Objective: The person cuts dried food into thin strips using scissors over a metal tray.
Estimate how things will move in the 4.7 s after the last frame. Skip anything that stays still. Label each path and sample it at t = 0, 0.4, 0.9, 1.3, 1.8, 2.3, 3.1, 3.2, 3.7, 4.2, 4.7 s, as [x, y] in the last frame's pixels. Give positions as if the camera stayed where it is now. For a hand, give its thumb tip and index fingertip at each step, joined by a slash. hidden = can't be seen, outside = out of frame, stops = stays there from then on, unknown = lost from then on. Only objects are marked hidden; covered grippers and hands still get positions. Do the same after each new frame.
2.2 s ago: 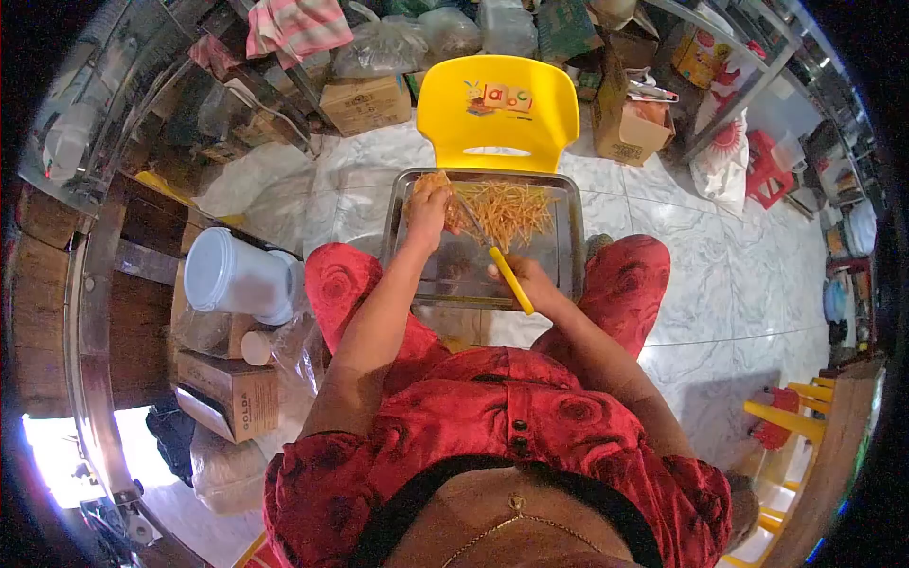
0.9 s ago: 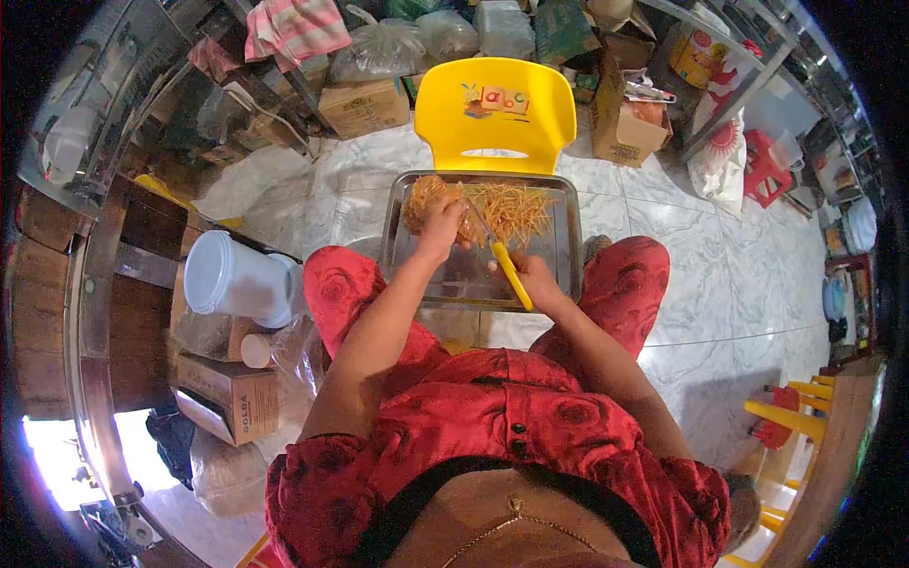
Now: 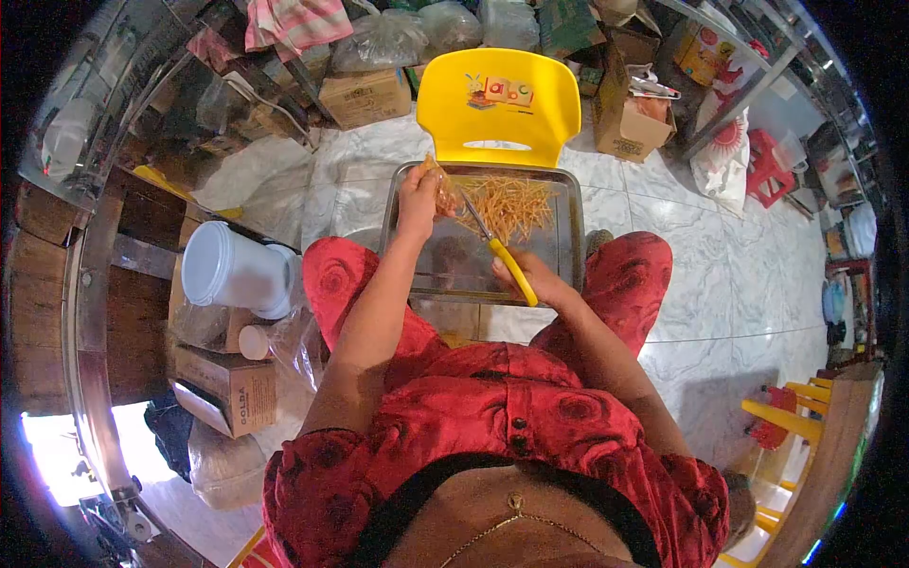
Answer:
flat piece of orange dried food: [440, 185] [442, 185] [446, 188] [447, 191] [447, 194] [454, 207] [459, 217] stops
left hand: [435, 171]/[440, 165] [436, 172]/[441, 167] [442, 176]/[449, 175] [443, 177]/[446, 171] [444, 181]/[448, 174] [452, 188]/[454, 188] [454, 196]/[456, 193] [453, 197]/[455, 194] [457, 200]/[452, 194] stops
right hand: [492, 263]/[496, 268] [491, 264]/[494, 272] [490, 268]/[494, 270] [490, 266]/[495, 264] [486, 270]/[498, 262] [490, 277]/[508, 269] [495, 281]/[514, 268] [495, 282]/[513, 267] [503, 278]/[514, 268] stops

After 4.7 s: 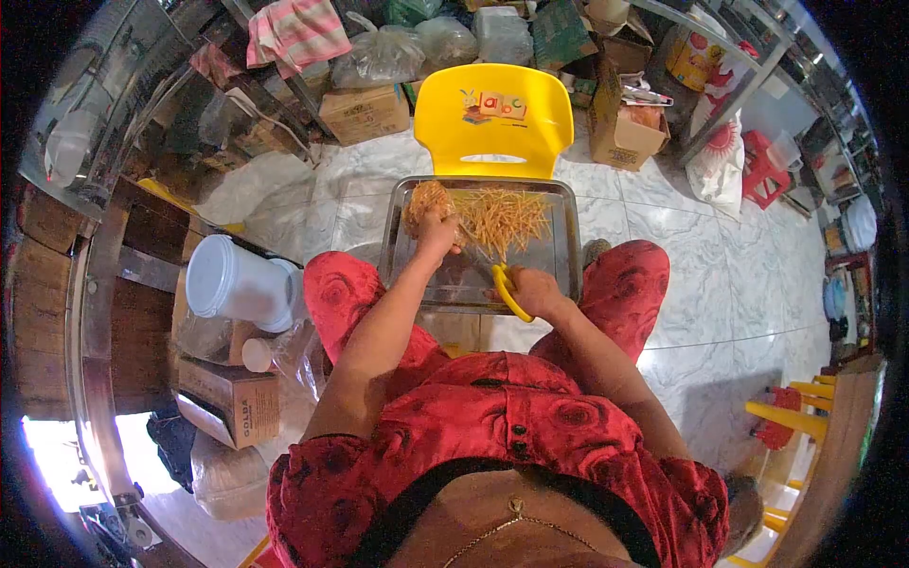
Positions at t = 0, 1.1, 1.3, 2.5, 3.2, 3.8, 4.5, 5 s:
flat piece of orange dried food: [459, 231] [458, 232] [458, 232] [459, 231] [459, 229] [451, 208] [433, 193] [450, 203]
left hand: [456, 216]/[454, 211] [458, 217]/[454, 213] [456, 216]/[452, 211] [459, 221]/[458, 219] [458, 215]/[458, 211] [447, 196]/[449, 194] [428, 181]/[434, 176] [443, 191]/[448, 184]

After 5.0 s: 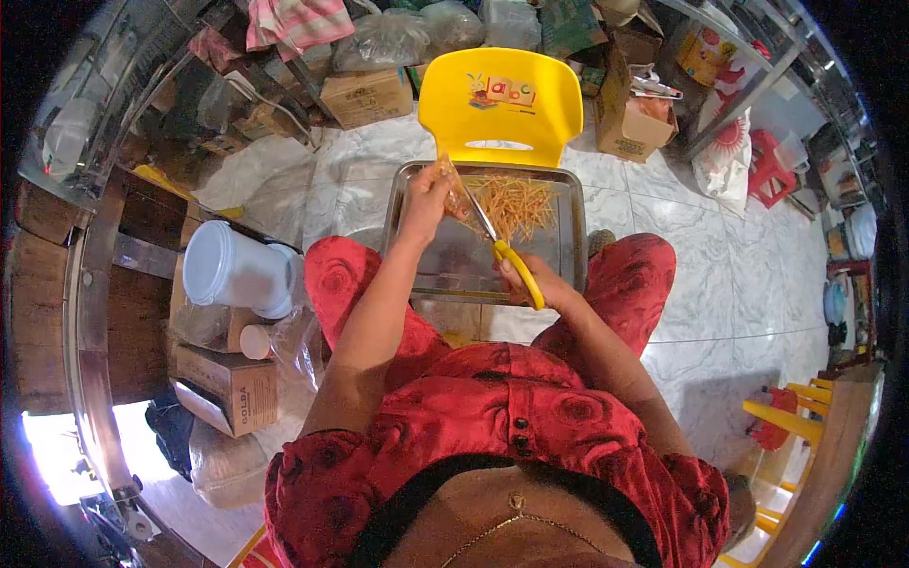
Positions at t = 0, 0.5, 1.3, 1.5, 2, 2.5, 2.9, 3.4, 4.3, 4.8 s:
flat piece of orange dried food: [454, 190] [460, 194] [464, 196] [460, 195] [472, 205] [477, 212] [479, 216] [482, 218] [445, 186] [440, 184]
left hand: [447, 177]/[453, 170] [456, 179]/[456, 169] [463, 187]/[467, 178] [452, 180]/[456, 176] [463, 190]/[465, 194] [471, 195]/[476, 198] [475, 192]/[480, 188] [473, 197]/[477, 196] [443, 173]/[447, 170] [437, 170]/[439, 170]

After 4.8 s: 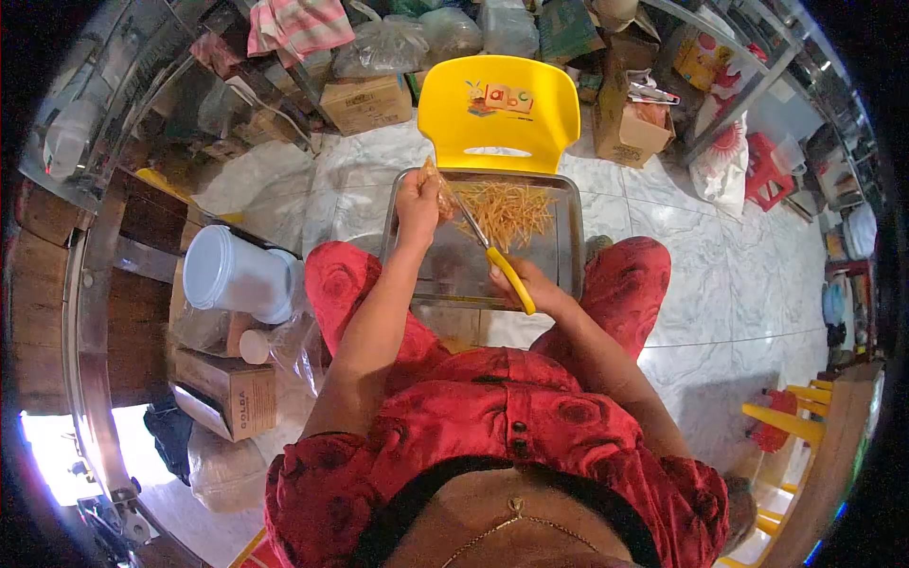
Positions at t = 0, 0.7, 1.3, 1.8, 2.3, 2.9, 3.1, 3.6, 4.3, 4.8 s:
yellow-handled scissors: [490, 251] [494, 250] [496, 252] [494, 249] [498, 247] [501, 246] [503, 246] [506, 239] [521, 245] [516, 242]
flat piece of orange dried food: [439, 190] [444, 193] [453, 199] [460, 205] [467, 209] [480, 225] [482, 226] [488, 230] hidden hidden
left hand: [436, 177]/[438, 177] [440, 180]/[443, 177] [447, 187]/[450, 178] [454, 189]/[460, 188] [458, 192]/[463, 191] [471, 204]/[478, 203] [472, 202]/[478, 201] [478, 205]/[486, 204] [513, 232]/[506, 217] [505, 510]/[510, 492]
right hand: [491, 271]/[492, 273] [491, 272]/[497, 275] [491, 272]/[496, 274] [490, 270]/[493, 269] [492, 264]/[494, 265] [494, 265]/[499, 267] [495, 262]/[498, 266] [499, 255]/[502, 259] [518, 255]/[519, 254] [477, 332]/[478, 329]

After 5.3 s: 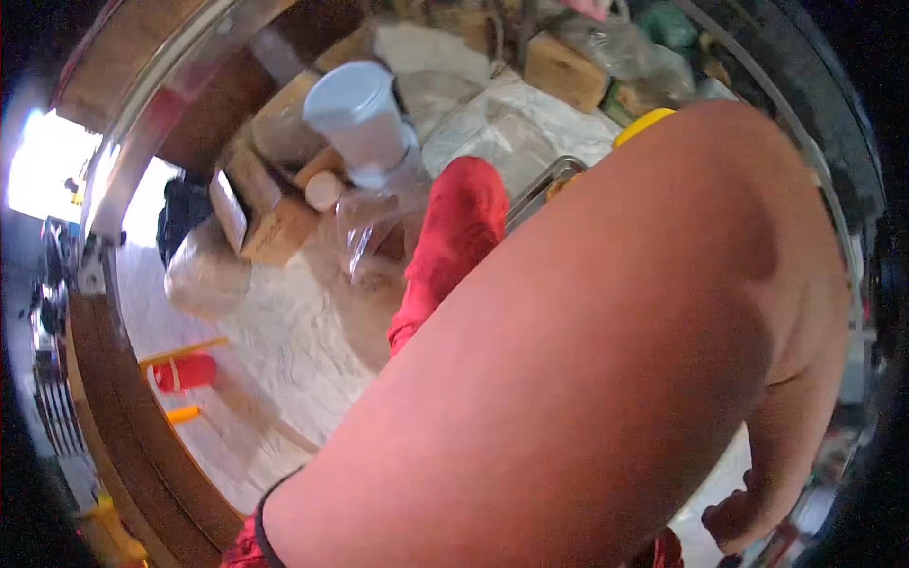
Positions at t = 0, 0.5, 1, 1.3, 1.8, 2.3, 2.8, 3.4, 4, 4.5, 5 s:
yellow-handled scissors: [623, 287] [627, 283] [625, 189] [609, 233] [679, 296] [618, 312] [608, 312] [616, 311] [635, 294] [635, 296] [623, 295]
flat piece of orange dried food: hidden [601, 256] [601, 256] [601, 256] [601, 256] [601, 256] [601, 256] [601, 256] [585, 250] [595, 240] [621, 210]
left hand: [623, 461]/[627, 444] [643, 404]/[647, 387] [568, 267]/[565, 263] [546, 238]/[548, 234] [571, 236]/[572, 224] [666, 311]/[674, 309] [674, 563]/[697, 551] [669, 511]/[684, 480] [583, 241]/[580, 231] [601, 235]/[600, 230] [619, 207]/[620, 205]
right hand: [520, 327]/[522, 321] [624, 303]/[628, 299] [642, 244]/[636, 228] [630, 235]/[635, 225] [674, 306]/[654, 315] [614, 312]/[613, 324] [610, 321]/[611, 326] [611, 325]/[612, 327] [621, 308]/[619, 308] [622, 314]/[618, 308] [612, 312]/[607, 307]

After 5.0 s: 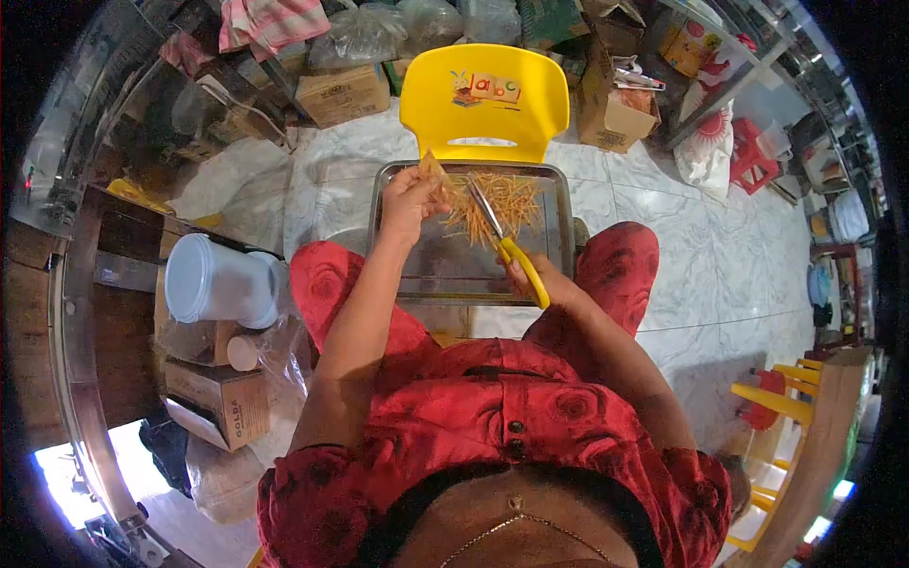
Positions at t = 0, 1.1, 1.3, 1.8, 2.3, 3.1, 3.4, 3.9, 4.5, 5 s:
flat piece of orange dried food: [436, 179] [444, 189] [443, 188] [444, 188] [455, 192] [467, 203] [481, 218] [465, 197] [444, 185] [443, 182]
left hand: [433, 178]/[434, 174] [441, 181]/[440, 173] [441, 180]/[440, 174] [440, 178]/[445, 173] [450, 182]/[456, 182] [464, 190]/[468, 196] [479, 202]/[482, 208] [462, 187]/[467, 188] [437, 171]/[442, 168] [440, 172]/[445, 172]

